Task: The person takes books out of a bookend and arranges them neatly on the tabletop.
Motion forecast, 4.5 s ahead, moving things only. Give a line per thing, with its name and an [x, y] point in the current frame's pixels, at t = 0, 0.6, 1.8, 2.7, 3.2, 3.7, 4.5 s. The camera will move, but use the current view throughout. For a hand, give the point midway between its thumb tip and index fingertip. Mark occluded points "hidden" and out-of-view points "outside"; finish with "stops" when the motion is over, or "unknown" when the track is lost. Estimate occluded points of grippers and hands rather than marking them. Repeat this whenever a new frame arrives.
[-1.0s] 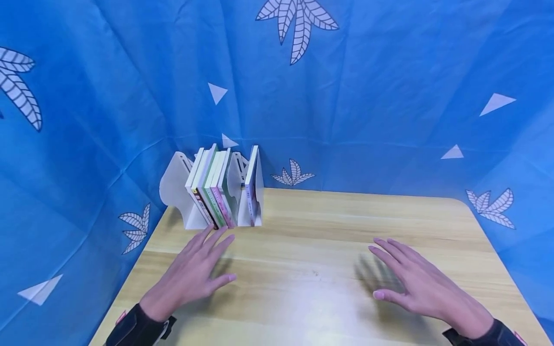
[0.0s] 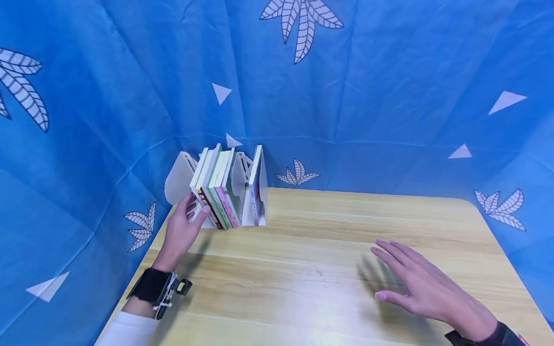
blue paperback book: [202, 187] [202, 187] [203, 191] [199, 206] [189, 220] [173, 233] [226, 248]
left hand: [193, 199] [202, 194] [202, 203] [188, 222] [169, 239] [150, 258] [198, 264]

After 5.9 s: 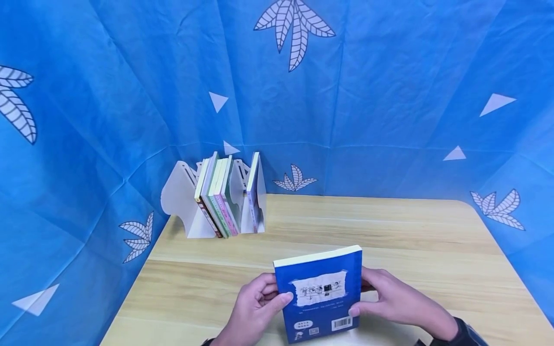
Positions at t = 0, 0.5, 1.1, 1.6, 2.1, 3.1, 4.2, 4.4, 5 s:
blue paperback book: [319, 293] [328, 291] [318, 269] [313, 230] [306, 211] [289, 207] [289, 218] stops
left hand: [285, 288] [293, 284] [281, 260] [258, 246] [217, 232] [200, 216] [201, 210] stops
right hand: [338, 291] [339, 292] [332, 262] [324, 222] [313, 205] [295, 203] [297, 218] stops

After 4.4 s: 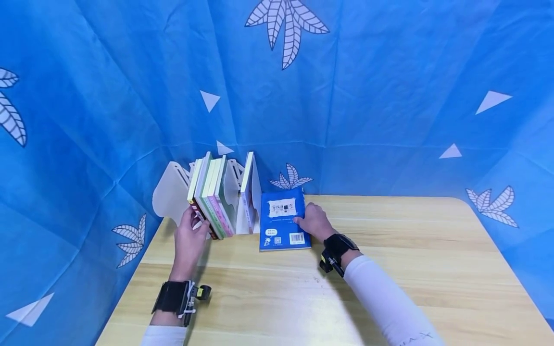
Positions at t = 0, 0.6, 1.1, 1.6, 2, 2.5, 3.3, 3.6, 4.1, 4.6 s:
red Diary of a Wimpy Kid book: [199, 199] [198, 201] [199, 202] [191, 209] [186, 214] [175, 224] [185, 239] [205, 239] [238, 250] [268, 269]
left hand: [195, 212] [196, 212] [192, 216] [183, 219] [170, 225] [153, 238] [156, 254] [173, 254] [208, 256] [238, 268]
right hand: [294, 216] [295, 219] [309, 215] [315, 217] [319, 220] [322, 221] [314, 230] [309, 238] [299, 248] [291, 261]

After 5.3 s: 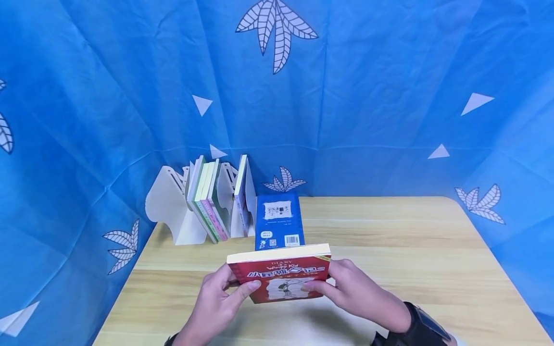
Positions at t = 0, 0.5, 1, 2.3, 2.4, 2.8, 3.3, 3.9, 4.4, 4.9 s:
red Diary of a Wimpy Kid book: [282, 276] [285, 279] [291, 272] [324, 227] [326, 224] [333, 217] [339, 215] [332, 216] [328, 219] [327, 221]
left hand: [251, 274] [255, 273] [248, 266] [178, 214] [176, 212] [182, 204] [189, 203] [192, 203] unknown
right hand: [294, 277] [298, 279] [305, 270] [336, 226] [337, 223] [341, 215] [343, 210] [337, 211] [333, 218] [335, 223]

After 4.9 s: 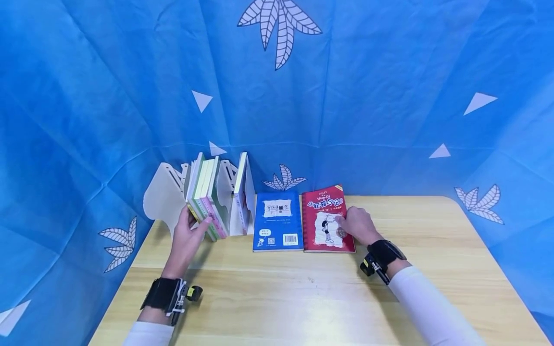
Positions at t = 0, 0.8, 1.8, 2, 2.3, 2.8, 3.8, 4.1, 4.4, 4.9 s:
red Diary of a Wimpy Kid book: [327, 220] [332, 222] [335, 220] stops
green and yellow workbook: [197, 202] [195, 205] [189, 211] [184, 211] [177, 213] [166, 218] [209, 237] [240, 248] [267, 264] [286, 275]
left hand: [195, 208] [193, 215] [183, 221] [178, 222] [170, 225] [152, 236] [191, 265] [221, 270] [245, 280] [263, 290]
right hand: [335, 222] [336, 223] [337, 222] [338, 220] [335, 221] [333, 223] [329, 227] [318, 240] [302, 253] [296, 275]

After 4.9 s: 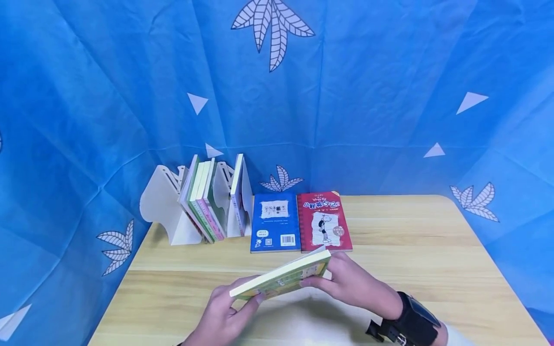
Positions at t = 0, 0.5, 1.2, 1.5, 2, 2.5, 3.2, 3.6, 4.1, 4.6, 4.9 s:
green and yellow workbook: [282, 276] [285, 285] [313, 251] [329, 235] [366, 202] [379, 195] [379, 205] [375, 212] [373, 215] [371, 219] [372, 222]
left hand: [259, 290] [266, 290] [232, 256] [204, 236] [182, 219] [181, 214] [183, 211] [184, 210] [185, 209] stops
right hand: [292, 275] [298, 280] [325, 247] [342, 231] [376, 195] [389, 185] [384, 193] [376, 200] [373, 207] [377, 218] [378, 221]

